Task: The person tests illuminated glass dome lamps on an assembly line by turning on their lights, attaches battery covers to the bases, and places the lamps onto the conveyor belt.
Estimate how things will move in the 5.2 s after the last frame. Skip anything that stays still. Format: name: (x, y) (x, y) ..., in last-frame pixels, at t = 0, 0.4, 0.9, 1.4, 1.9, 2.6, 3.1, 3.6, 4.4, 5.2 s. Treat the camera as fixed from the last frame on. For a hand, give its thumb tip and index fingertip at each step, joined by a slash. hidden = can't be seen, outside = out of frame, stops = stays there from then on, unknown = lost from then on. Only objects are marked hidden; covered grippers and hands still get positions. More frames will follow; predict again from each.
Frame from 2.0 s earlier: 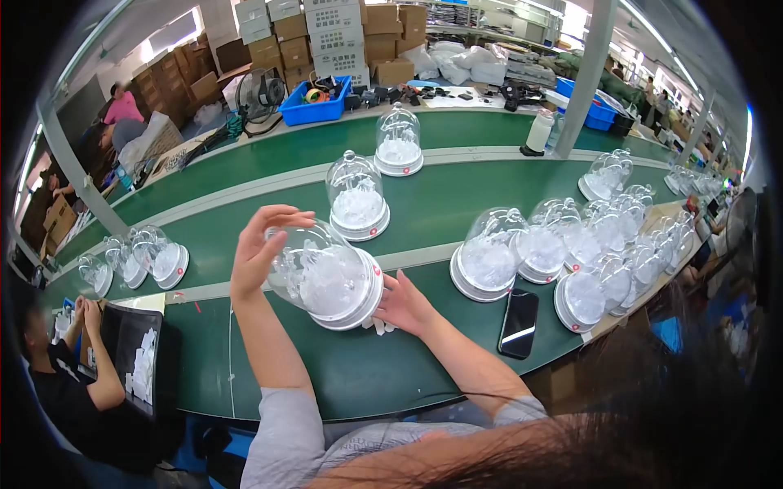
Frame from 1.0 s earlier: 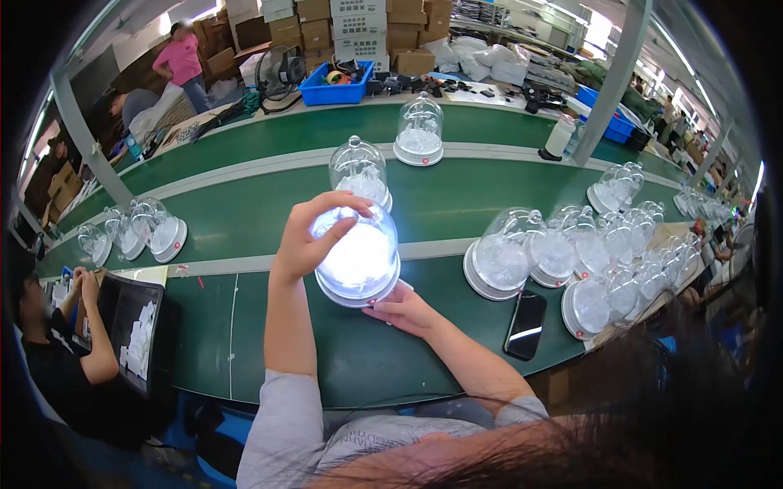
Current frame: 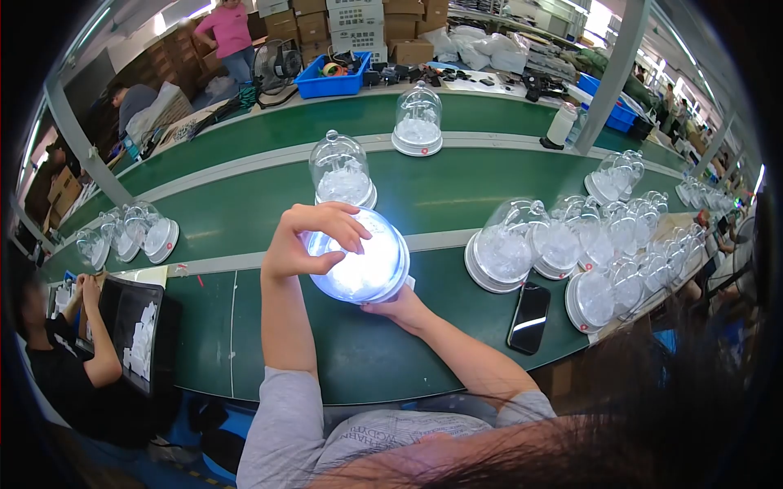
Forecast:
glass dome lamp with white base: (357, 254) (357, 254) (353, 255) (353, 257) (357, 257) (359, 259) (359, 258) (343, 251) (186, 315) (200, 310)
left hand: (339, 259)/(349, 251) (353, 233)/(363, 226) (343, 192)/(348, 189) (345, 186)/(350, 183) (361, 204)/(364, 200) (365, 210)/(368, 204) (371, 212)/(370, 201) (324, 210)/(313, 185) (139, 287)/(134, 287) (158, 281)/(152, 265)
right hand: (366, 308)/(365, 278) (370, 311)/(366, 277) (371, 311)/(363, 286) (375, 307)/(364, 283) (377, 312)/(365, 279) (378, 314)/(366, 280) (383, 312)/(369, 281) (386, 299)/(370, 277) (384, 292)/(368, 278) (382, 291)/(365, 279)

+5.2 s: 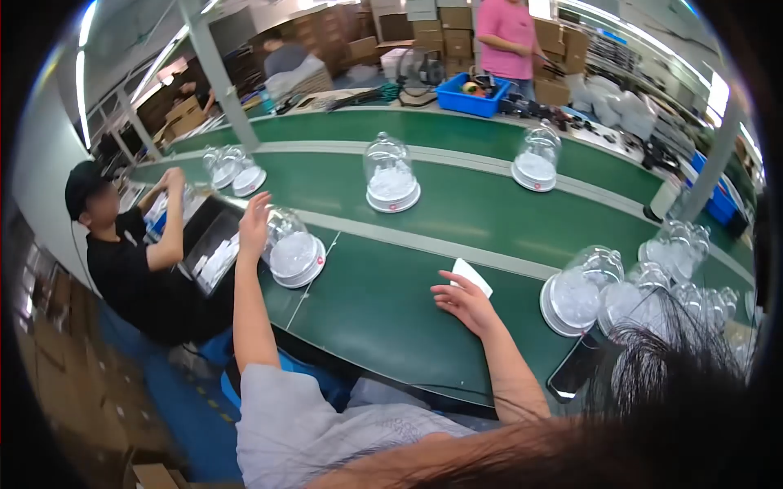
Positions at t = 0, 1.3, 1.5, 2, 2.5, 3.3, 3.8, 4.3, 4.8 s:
glass dome lamp with white base: (390, 174) (390, 174) (390, 174) (390, 174) (390, 174) (390, 174) (348, 171) (357, 165) (418, 250)
left hand: (265, 208)/(265, 195) (436, 326)/(455, 309) (442, 321)/(459, 310) (432, 323)/(445, 310) (435, 324)/(448, 314) (387, 266)/(393, 238) (343, 138)/(336, 130) (366, 128)/(359, 119) (451, 214)/(438, 196)
right hand: (450, 288)/(441, 274) (456, 285)/(444, 273) (450, 292)/(444, 277) (437, 299)/(431, 286) (438, 299)/(434, 286) (442, 298)/(439, 280) (448, 288)/(444, 272) (455, 284)/(453, 266) (469, 276)/(465, 251)

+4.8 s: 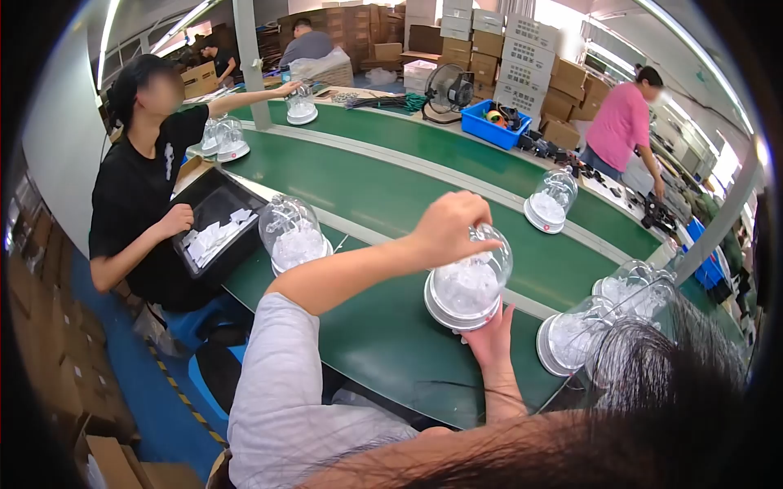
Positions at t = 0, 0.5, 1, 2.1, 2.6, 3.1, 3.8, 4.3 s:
glass dome lamp with white base: (469, 278) (482, 293) (506, 301) (523, 301) (521, 304) (511, 298) (485, 294) (467, 256)
white plastic battery cover: hidden hidden hidden hidden (346, 315) (440, 297) (423, 328) (423, 328)
left hand: (495, 245)/(485, 225) (325, 155)/(324, 139) (219, 246)/(216, 235) (208, 222)/(205, 227) (345, 313)/(349, 310) (437, 303)/(441, 293) (445, 292)/(472, 290) (425, 277)/(460, 276)
right hand: (486, 306)/(481, 280) (508, 302)/(484, 284) (506, 306)/(484, 289) (499, 317)/(489, 302) (501, 312)/(484, 302) (504, 307)/(485, 295) (500, 310)/(481, 300) (503, 279)/(476, 271)

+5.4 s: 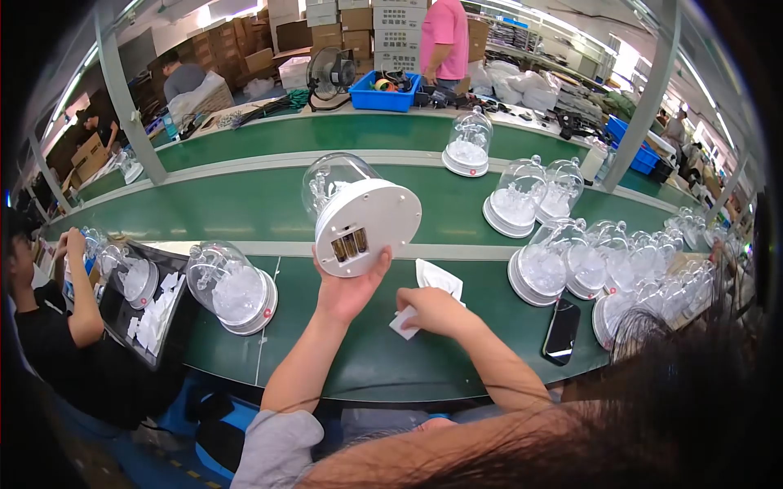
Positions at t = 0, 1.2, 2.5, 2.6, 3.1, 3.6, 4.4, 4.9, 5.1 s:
white plastic battery cover: (405, 323) (401, 267) (369, 257) (371, 258) (375, 257) (381, 258) (382, 258) (378, 262) (374, 259)
left hand: (311, 243)/(359, 225) (314, 247)/(367, 226) (323, 263)/(375, 229) (322, 265)/(369, 229) (326, 264)/(375, 228) (325, 263)/(370, 226) (326, 264)/(366, 225) (346, 280)/(366, 233) (347, 276)/(367, 230)
right hand: (407, 326)/(403, 306) (405, 275)/(415, 246) (369, 259)/(378, 266) (378, 258)/(387, 262) (360, 278)/(385, 255) (365, 280)/(387, 258) (363, 285)/(403, 243) (365, 284)/(405, 236) (361, 292)/(370, 271)

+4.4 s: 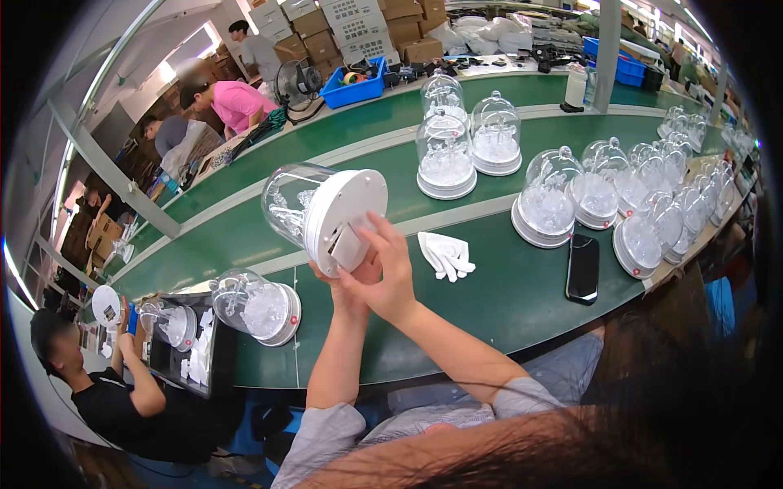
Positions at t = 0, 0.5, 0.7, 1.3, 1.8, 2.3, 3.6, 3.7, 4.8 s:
glass dome lamp with white base: (325, 216) (331, 216) (335, 217) (342, 216) (359, 211) (404, 233) (424, 198) (433, 212) (454, 260)
white plastic battery cover: (350, 246) (345, 250) (343, 248) (349, 249) (372, 249) (408, 248) (451, 248) (425, 260) (432, 279)
left hand: (306, 264)/(341, 219) (327, 273)/(345, 226) (327, 269)/(345, 223) (336, 280)/(353, 232) (344, 268)/(365, 221) (355, 277)/(404, 244) (385, 264)/(386, 232) (399, 280)/(388, 245) (419, 289)/(395, 266)
right hand: (344, 273)/(363, 227) (342, 272)/(361, 220) (344, 280)/(342, 259) (353, 281)/(346, 265) (369, 273)/(405, 201) (408, 271)/(424, 167) (423, 261)/(493, 196) (428, 268)/(500, 197) (453, 290)/(507, 217)

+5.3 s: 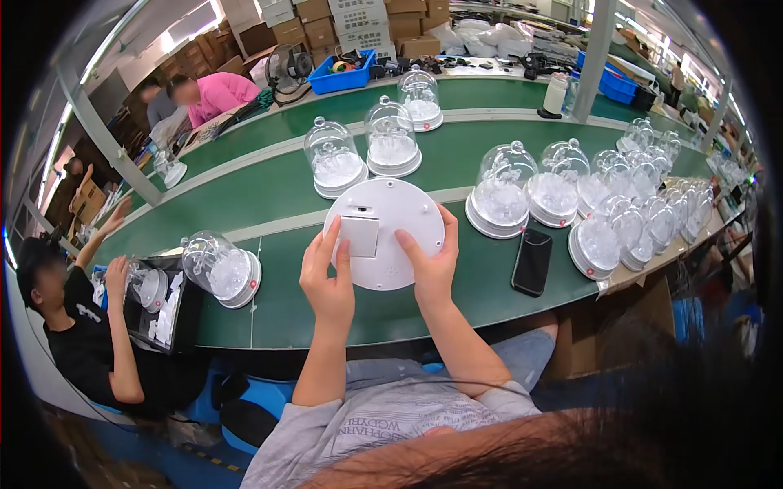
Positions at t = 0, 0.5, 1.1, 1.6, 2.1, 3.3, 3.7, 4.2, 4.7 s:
glass dome lamp with white base: (384, 232) (399, 229) (406, 232) (390, 240) (403, 240) (227, 174) (213, 171) stops
glass dome lamp with white base: (334, 158) (334, 158) (334, 158) (334, 158) (334, 158) (334, 158) (251, 136) (310, 158) (352, 192)
white plastic battery cover: (358, 237) (368, 236) (375, 246) (379, 268) hidden hidden hidden hidden hidden
left hand: (346, 243)/(337, 221) (366, 241)/(347, 232) (374, 244)/(349, 214) (367, 267)/(349, 236) (346, 203)/(352, 200) (230, 133)/(223, 136) (278, 139)/(265, 137) (317, 126)/(294, 134) (368, 127)/(328, 143)
right hand: (400, 232)/(428, 204) (422, 229)/(450, 199) (428, 237)/(455, 205) (428, 258)/(462, 220) (489, 232)/(455, 210) (415, 245)/(411, 232) (412, 248)/(407, 236) (393, 210)/(366, 225) (403, 210)/(378, 216)

